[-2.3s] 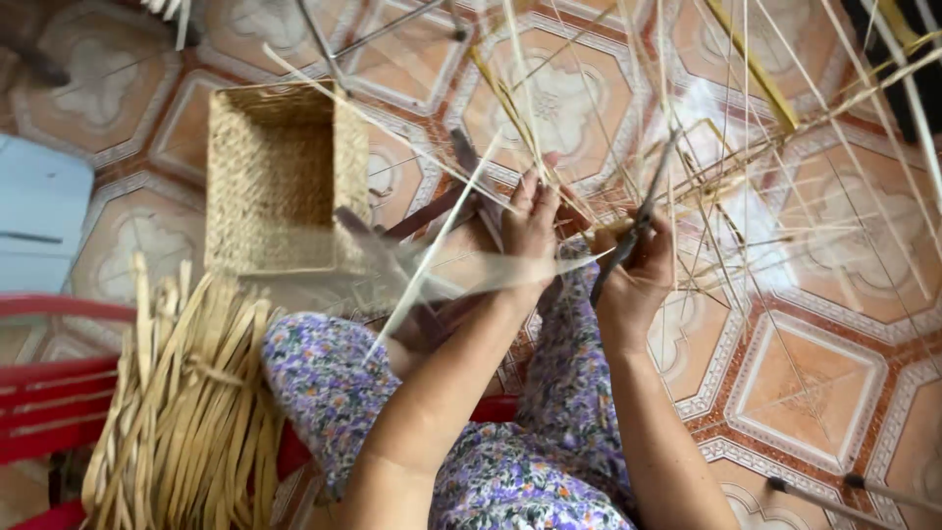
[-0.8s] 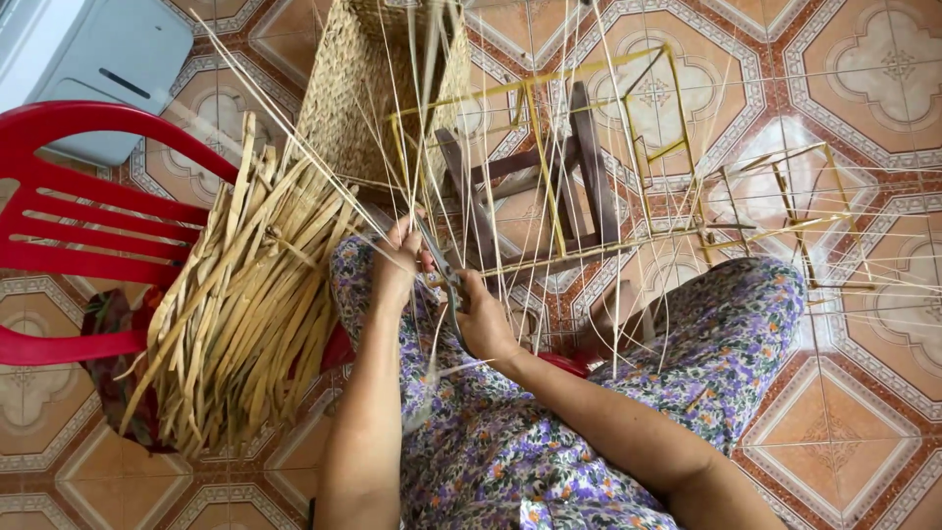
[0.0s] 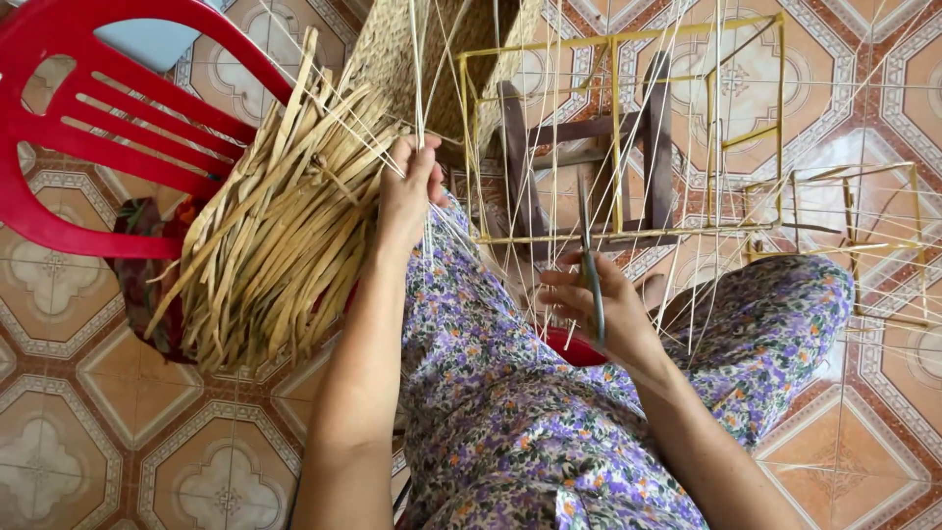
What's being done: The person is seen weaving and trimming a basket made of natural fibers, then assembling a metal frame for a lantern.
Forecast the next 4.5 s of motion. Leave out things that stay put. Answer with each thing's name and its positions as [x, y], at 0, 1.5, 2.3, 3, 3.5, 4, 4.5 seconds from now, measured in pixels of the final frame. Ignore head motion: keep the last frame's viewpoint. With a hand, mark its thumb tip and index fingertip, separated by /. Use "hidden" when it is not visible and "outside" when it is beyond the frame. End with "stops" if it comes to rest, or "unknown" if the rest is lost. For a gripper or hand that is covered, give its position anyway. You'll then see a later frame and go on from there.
metal scissors: [589, 262] [634, 278] [650, 250] [624, 254] [639, 258] [694, 246] [885, 337]
bunch of thin pale reeds: [419, 103] [448, 147] [556, 121] [553, 128] [530, 118] [739, 145] [706, 143]
left hand: [432, 148]/[442, 147] [436, 219]/[467, 237] [566, 205]/[564, 215] [577, 211]/[553, 207] [552, 203]/[559, 197] [673, 251]/[679, 242] [662, 259]/[681, 279]
right hand: [565, 284]/[561, 261] [606, 298]/[608, 274] [625, 261]/[640, 237] [603, 265]/[612, 245] [611, 268]/[619, 247] [666, 257]/[697, 228] [849, 320]/[872, 328]

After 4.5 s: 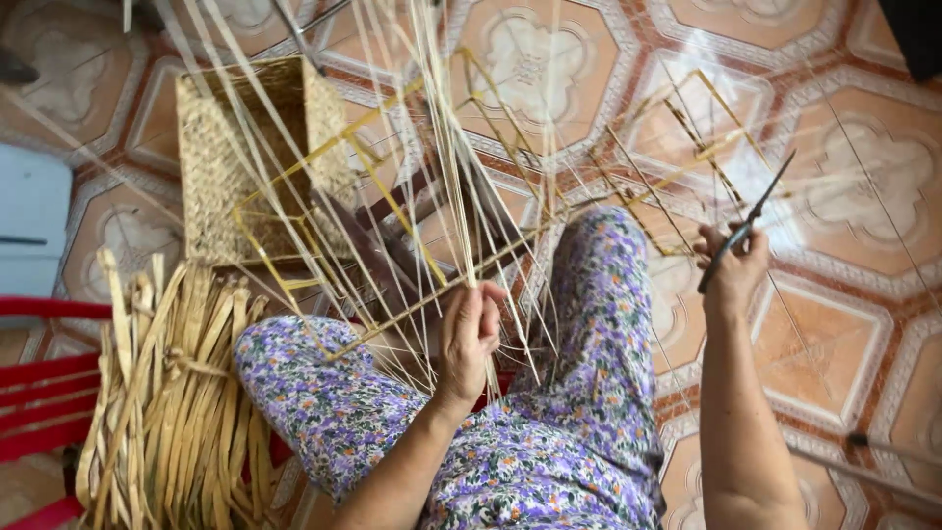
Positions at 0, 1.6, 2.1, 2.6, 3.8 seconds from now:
metal scissors: [743, 228] hidden [409, 239] [469, 239] [489, 258]
woven rectangular basket: [265, 159] [265, 159] [265, 159] [273, 154] [246, 129]
bunch of thin pale reeds: [449, 184] [404, 94] [394, 133] [478, 151] [517, 176]
left hand: [473, 296]/[504, 300] [438, 307]/[470, 311] [376, 320]/[397, 319] [284, 208]/[291, 210] [202, 150]/[221, 174]

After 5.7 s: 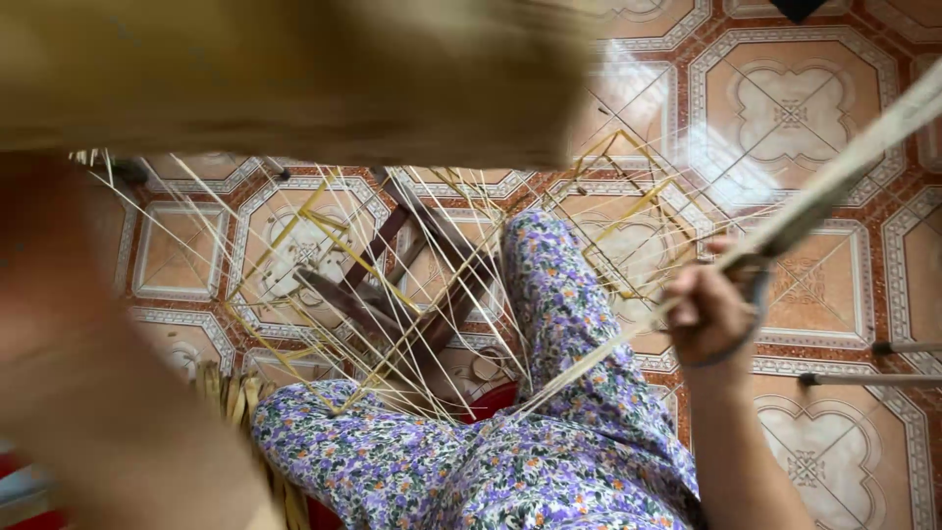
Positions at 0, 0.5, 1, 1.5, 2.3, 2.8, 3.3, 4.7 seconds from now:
metal scissors: [765, 253] [879, 242] outside [676, 141] [685, 146] [673, 159] [493, 251] [493, 251]
woven rectangular basket: hidden [758, 121] [720, 158] [686, 150] [638, 193] stops
yellow metal frame with strings: [361, 287] [361, 287] [361, 287] [361, 287] [361, 287] [361, 287] [361, 287] [312, 223]
bunch of thin pale reeds: [736, 262] [847, 232] outside [664, 115] [628, 180] stops

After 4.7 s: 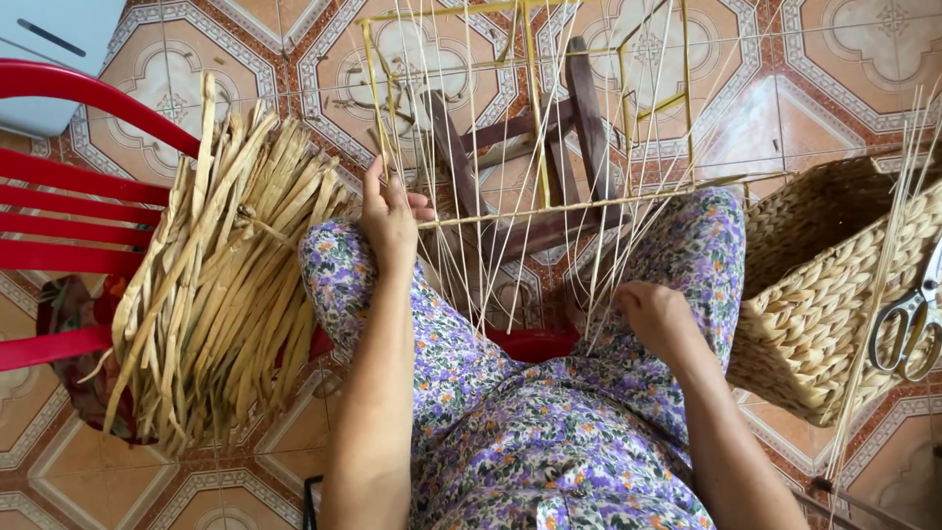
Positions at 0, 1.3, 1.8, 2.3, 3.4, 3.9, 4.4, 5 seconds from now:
yellow metal frame with strings: [533, 110] [459, 74] [527, 94] [535, 83] [521, 101] [519, 97] [523, 100] [520, 122]
dark wooden stool: [523, 159] [523, 161] [516, 164] [519, 161] [491, 164] [501, 161] [511, 159] [513, 165]
left hand: [395, 182]/[386, 159] [199, 193]/[183, 153] [290, 202]/[285, 169] [315, 197]/[308, 162] [302, 212]/[299, 180] [314, 225]/[309, 192] [320, 221]/[314, 189] [313, 205]/[315, 181]
right hand: [633, 287]/[622, 293] [513, 238]/[525, 197] [529, 251]/[524, 223] [522, 250]/[518, 214] [553, 148]/[549, 165] [559, 140]/[555, 152] [568, 132]/[568, 141] [581, 212]/[584, 212]

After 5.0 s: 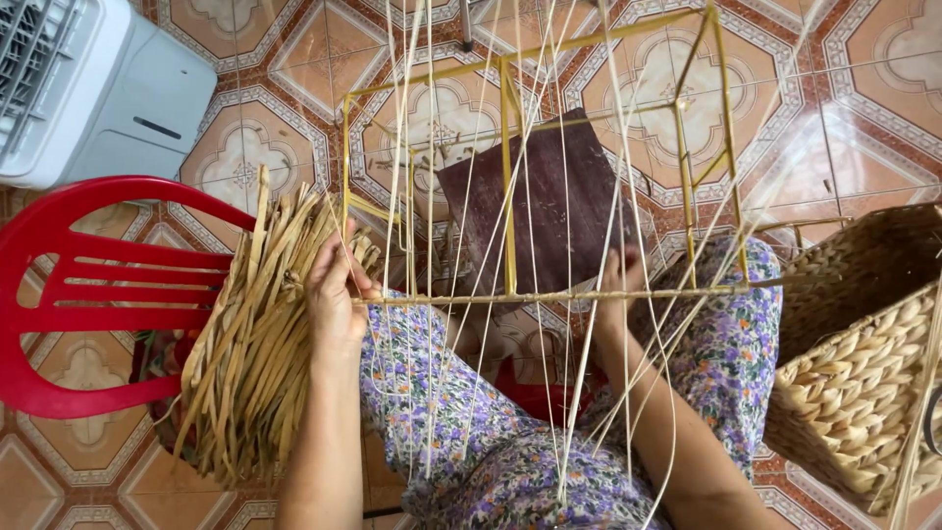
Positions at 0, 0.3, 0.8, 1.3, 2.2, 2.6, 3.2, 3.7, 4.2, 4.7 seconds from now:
yellow metal frame with strings: [537, 169] [532, 171] [522, 180] [523, 184] [535, 192] [537, 203] [537, 216] stops
dark wooden stool: [537, 206] [541, 215] [542, 219] [544, 224] [537, 226] stops
left hand: [341, 248]/[345, 226] [352, 242]/[356, 217] [358, 244]/[361, 221] [369, 257]/[370, 233] [384, 252]/[382, 227] [385, 261]/[380, 234] [453, 370]/[463, 343] [525, 375]/[549, 357] [496, 430]/[500, 419] [232, 305]/[226, 303]
right hand: [609, 251]/[612, 251] [562, 274]/[559, 278] [587, 268]/[589, 268] [627, 267]/[610, 276] [700, 305]/[708, 287] [715, 295]/[711, 305] [621, 374]/[606, 351] [646, 381]/[630, 372] [615, 413]/[601, 400] [723, 392]/[721, 383]

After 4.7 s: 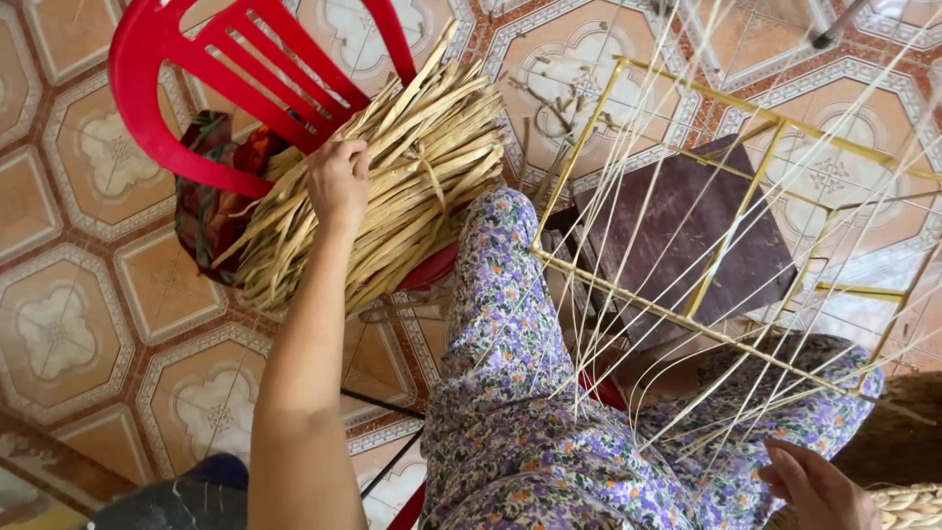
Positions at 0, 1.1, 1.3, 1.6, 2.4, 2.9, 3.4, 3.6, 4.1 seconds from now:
yellow metal frame with strings: [743, 228] [743, 228] [737, 211] [747, 212] [765, 210] stops
flat dried fiber strip: [361, 155] [726, 433] [691, 353] [638, 234] [554, 239] [552, 244] [606, 267] [608, 269] [615, 285]
left hand: [368, 157]/[363, 151] [573, 285]/[578, 261] [528, 248]/[528, 233] [527, 238]/[532, 231] [467, 207]/[469, 207] [522, 230]/[532, 227] [584, 266]/[595, 240] [576, 260]/[591, 242] [559, 246]/[562, 241]
right hand: [784, 457]/[777, 448] [914, 326]/[878, 317] unknown

